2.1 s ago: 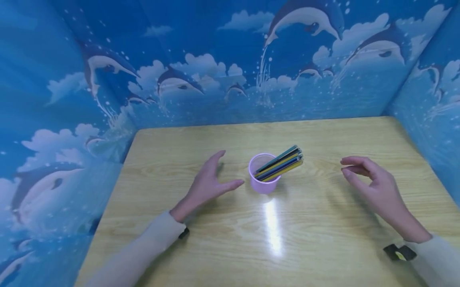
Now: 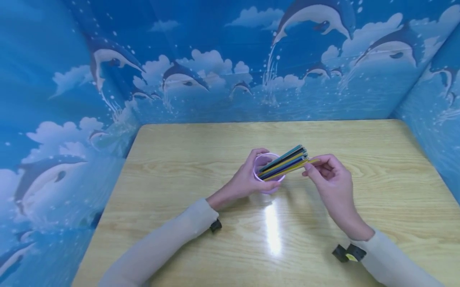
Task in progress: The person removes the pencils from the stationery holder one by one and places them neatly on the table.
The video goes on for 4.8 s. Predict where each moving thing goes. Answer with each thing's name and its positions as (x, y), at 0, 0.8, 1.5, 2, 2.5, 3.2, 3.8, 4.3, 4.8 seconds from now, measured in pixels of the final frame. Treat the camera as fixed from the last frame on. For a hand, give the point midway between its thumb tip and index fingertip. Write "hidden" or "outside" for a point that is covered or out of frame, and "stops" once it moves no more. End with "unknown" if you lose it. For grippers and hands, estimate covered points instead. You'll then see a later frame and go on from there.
yellow pencil: (291, 169) (305, 163) (333, 154) (335, 159) (336, 165) (330, 177) stops
right hand: (308, 165) (328, 152) (359, 138) (353, 130) (340, 136) (325, 150) stops

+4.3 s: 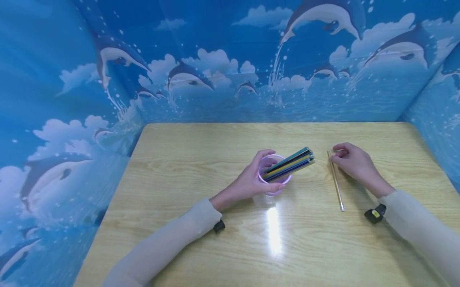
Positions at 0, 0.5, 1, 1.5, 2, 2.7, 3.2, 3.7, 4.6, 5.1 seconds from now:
yellow pencil: hidden hidden hidden hidden (292, 172) (311, 168) (341, 155) (354, 159) (354, 178) (350, 181)
right hand: (332, 153) (331, 155) (323, 163) (311, 167) (306, 168) (329, 160) (369, 137) (370, 128) (345, 149) (342, 154)

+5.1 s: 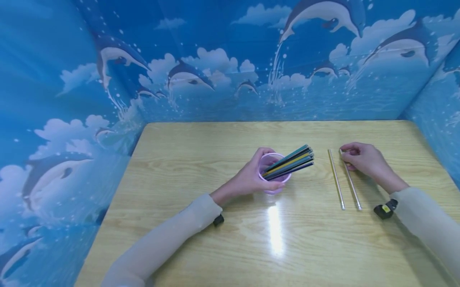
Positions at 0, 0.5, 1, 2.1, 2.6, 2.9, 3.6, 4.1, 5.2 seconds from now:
dark blue pencil: hidden hidden hidden hidden (290, 170) (295, 169) (319, 161) (338, 157) (365, 171)
right hand: (342, 152) (342, 153) (344, 150) (309, 170) (305, 169) (311, 167) (345, 151) (364, 142) (365, 138)

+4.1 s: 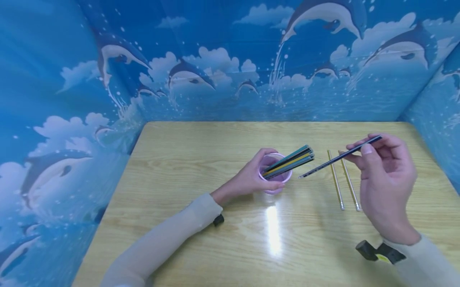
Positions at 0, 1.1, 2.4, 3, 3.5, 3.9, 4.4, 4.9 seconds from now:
dark blue pencil: (341, 157) (365, 172) (361, 179) stops
right hand: (365, 142) (365, 139) (353, 153) (352, 153) (353, 152) (356, 151) (345, 151) (321, 163)

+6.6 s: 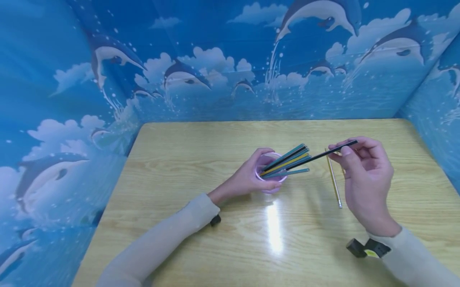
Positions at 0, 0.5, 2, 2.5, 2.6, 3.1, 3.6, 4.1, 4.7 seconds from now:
black pencil: (318, 156) (352, 145) (377, 173) (372, 177) stops
right hand: (347, 144) (380, 131) (366, 143) (361, 149) (361, 149) (359, 151) (360, 152) (361, 146) (337, 158)

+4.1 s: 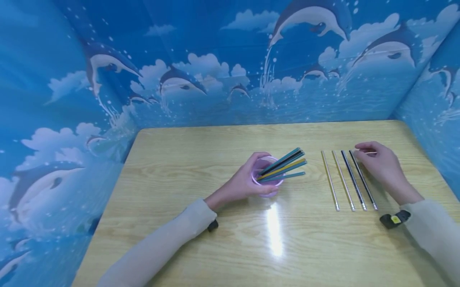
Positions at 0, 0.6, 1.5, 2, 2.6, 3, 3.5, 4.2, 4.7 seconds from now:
teal pencil: (284, 177) (284, 177) (283, 179) (303, 172) (359, 166) (371, 174) (382, 176) (384, 177) (374, 178)
right hand: (356, 148) (332, 160) (299, 178) (326, 167) (380, 148) (377, 144) (382, 139) (371, 146) (363, 150)

